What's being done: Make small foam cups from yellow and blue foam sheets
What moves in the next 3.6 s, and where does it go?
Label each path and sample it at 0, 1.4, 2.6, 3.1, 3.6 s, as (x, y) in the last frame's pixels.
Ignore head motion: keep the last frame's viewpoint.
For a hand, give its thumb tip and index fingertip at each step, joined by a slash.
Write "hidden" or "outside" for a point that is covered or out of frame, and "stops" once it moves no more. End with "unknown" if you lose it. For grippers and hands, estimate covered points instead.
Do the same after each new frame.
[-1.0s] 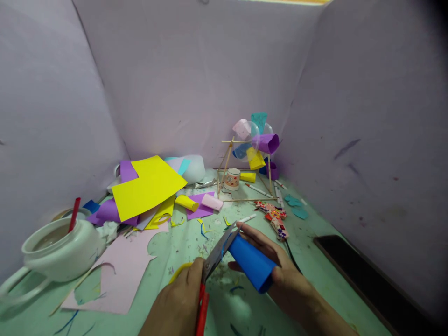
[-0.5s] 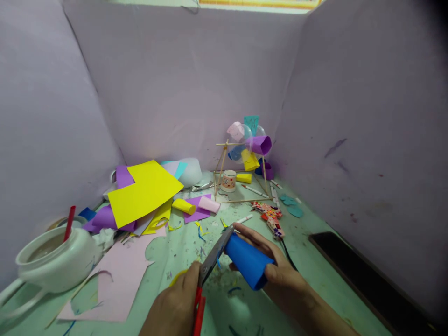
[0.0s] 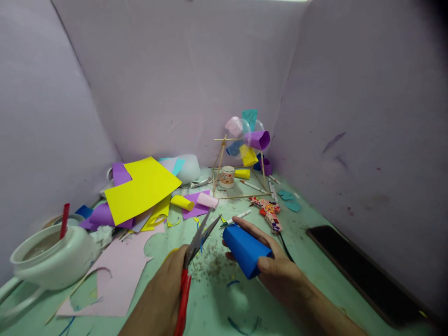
blue foam cup: (246, 250) (243, 272) (242, 267) (241, 268) (244, 260)
scissors with red and yellow handles: (188, 260) hidden (202, 267) (203, 266) hidden
right hand: (260, 264)/(235, 222) (256, 310)/(228, 232) (257, 294)/(230, 232) (257, 301)/(229, 234) (258, 281)/(230, 228)

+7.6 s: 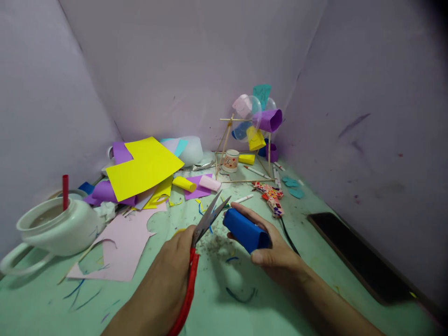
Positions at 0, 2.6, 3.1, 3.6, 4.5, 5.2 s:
blue foam cup: (246, 231) (243, 240) (244, 239) (246, 238) (245, 236) (248, 240)
right hand: (253, 262)/(234, 207) (255, 282)/(228, 214) (257, 281)/(231, 211) (264, 265)/(234, 207) (260, 255)/(237, 206) (262, 261)/(239, 204)

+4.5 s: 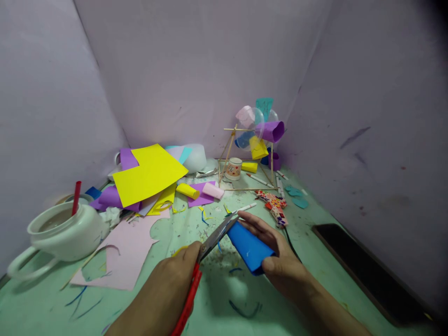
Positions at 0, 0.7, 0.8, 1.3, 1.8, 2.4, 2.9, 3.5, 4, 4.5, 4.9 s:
blue foam cup: (250, 247) (253, 251) (255, 247) (258, 244) (257, 237) (242, 257) (240, 261) (241, 255) (242, 263) (236, 275) (218, 271)
scissors with red and yellow handles: (200, 255) (201, 254) (200, 256) (198, 256) (197, 247) (200, 249) (200, 248) (190, 241) (167, 234) (173, 233) (173, 233)
left hand: (192, 277)/(207, 258) (199, 277)/(214, 249) (198, 277)/(213, 251) (195, 274)/(210, 257) (194, 266)/(201, 235) (199, 270)/(209, 238) (194, 270)/(208, 245) (189, 254)/(198, 236) (170, 243)/(164, 234) (213, 247)/(217, 244) (207, 241)/(212, 234)
right hand: (266, 268)/(241, 215) (268, 274)/(243, 213) (276, 265)/(245, 214) (279, 258)/(248, 211) (273, 255)/(251, 208) (252, 291)/(239, 215) (249, 293)/(236, 217) (256, 281)/(236, 217) (240, 304)/(234, 219) (233, 323)/(228, 223) (223, 324)/(231, 226)

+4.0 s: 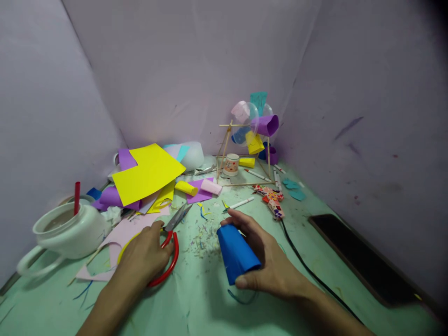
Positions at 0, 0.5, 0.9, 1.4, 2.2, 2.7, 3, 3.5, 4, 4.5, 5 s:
blue foam cup: (237, 253) (232, 264) (216, 262) (234, 243) (226, 244) (213, 230) (211, 230) (212, 235) (214, 238) (219, 235) (215, 234)
left hand: (170, 238)/(165, 230) (209, 239)/(214, 237) (204, 234)/(209, 228) (223, 246)/(223, 234) (228, 252)/(224, 243) (216, 236)/(214, 230) (214, 235)/(211, 226) (214, 242)/(209, 228) (197, 230)/(195, 231) (209, 237)/(199, 240) (211, 245)/(206, 243)
right hand: (234, 290)/(229, 213) (229, 308)/(224, 216) (220, 309)/(225, 218) (221, 262)/(218, 235) (222, 250)/(224, 244) (228, 234)/(224, 240) (228, 241)/(225, 234) (225, 252)/(224, 227) (224, 255)/(222, 226) (225, 249)/(223, 220) (228, 243)/(222, 219)

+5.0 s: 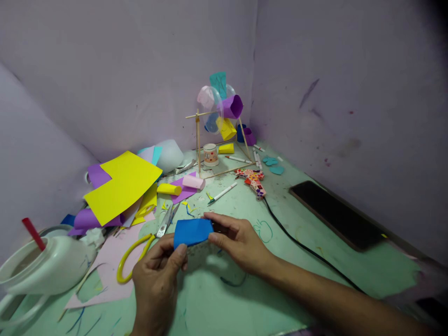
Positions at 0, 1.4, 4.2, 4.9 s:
blue foam cup: (193, 232) (187, 244) (165, 241) (166, 242)
left hand: (188, 245)/(184, 244) (190, 255)/(198, 247) (169, 239)/(163, 261) (169, 241)/(166, 261)
right hand: (206, 238)/(200, 215) (207, 236)/(196, 216) (303, 196)/(303, 194) (253, 180)/(256, 183)

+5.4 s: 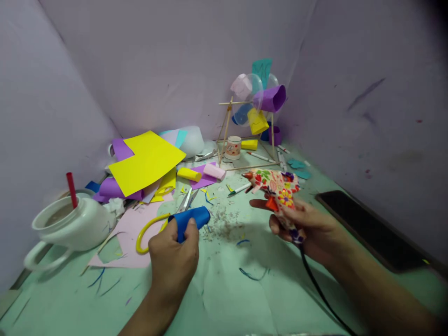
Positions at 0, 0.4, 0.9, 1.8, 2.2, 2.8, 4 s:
blue foam cup: (190, 221) (190, 221) (191, 222) (192, 222) (192, 222) (196, 223) (200, 225)
floral patterned hot glue gun: (277, 188) (249, 225) (245, 230) (247, 231) (247, 231) (247, 229) (250, 228)
left hand: (192, 220)/(189, 242) (193, 222)/(188, 247) (195, 225)/(191, 254) (198, 225)/(197, 251) (197, 225)/(197, 251) (202, 228)/(201, 253) (206, 230)/(204, 256)
right hand: (280, 210)/(262, 201) (251, 243)/(235, 224) (249, 247)/(230, 223) (250, 249)/(230, 229) (250, 249)/(230, 228) (249, 247)/(230, 225) (250, 244)/(236, 220)

